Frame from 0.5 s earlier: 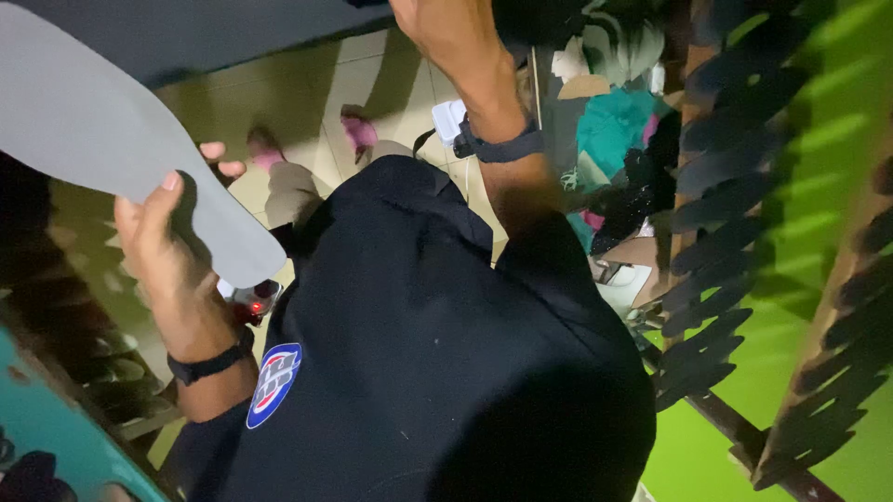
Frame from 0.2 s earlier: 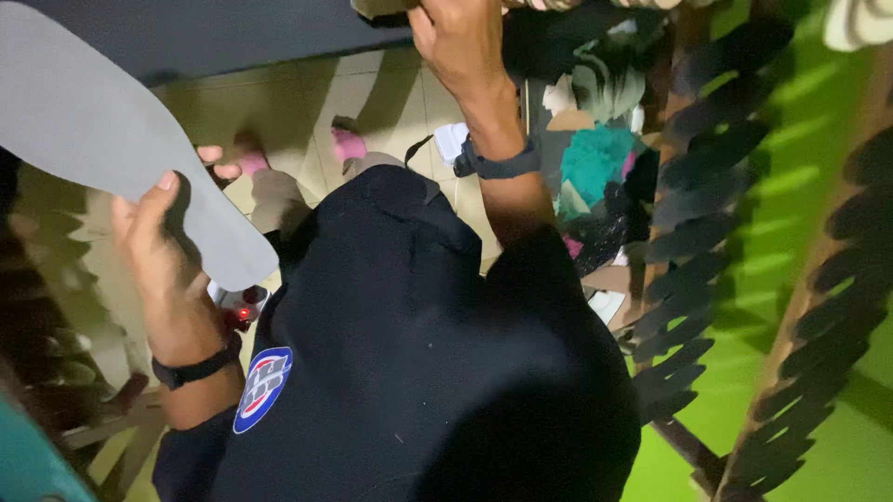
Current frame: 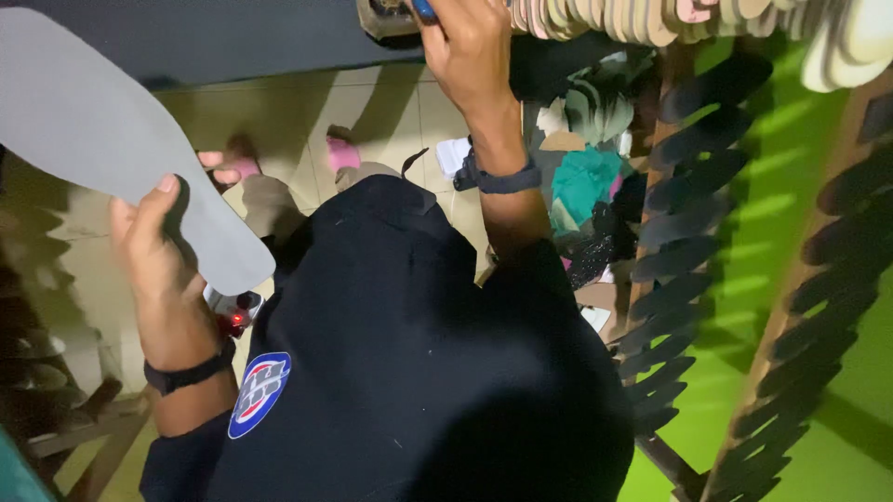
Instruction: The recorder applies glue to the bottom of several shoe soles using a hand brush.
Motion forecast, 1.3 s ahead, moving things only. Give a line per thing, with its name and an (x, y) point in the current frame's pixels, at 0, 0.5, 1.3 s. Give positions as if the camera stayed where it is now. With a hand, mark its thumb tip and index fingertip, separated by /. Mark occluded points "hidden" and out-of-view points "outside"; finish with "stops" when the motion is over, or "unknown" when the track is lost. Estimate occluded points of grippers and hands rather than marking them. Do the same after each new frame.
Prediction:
gray shoe sole: (114, 137) (110, 133) (101, 156)
blue-handled glue brush: (420, 7) (428, 17) (137, 215)
left hand: (172, 179)/(174, 149) (162, 179)/(145, 105) outside/(129, 101)
right hand: (414, 6)/outside (457, 36)/(465, 8) (176, 248)/(168, 219)

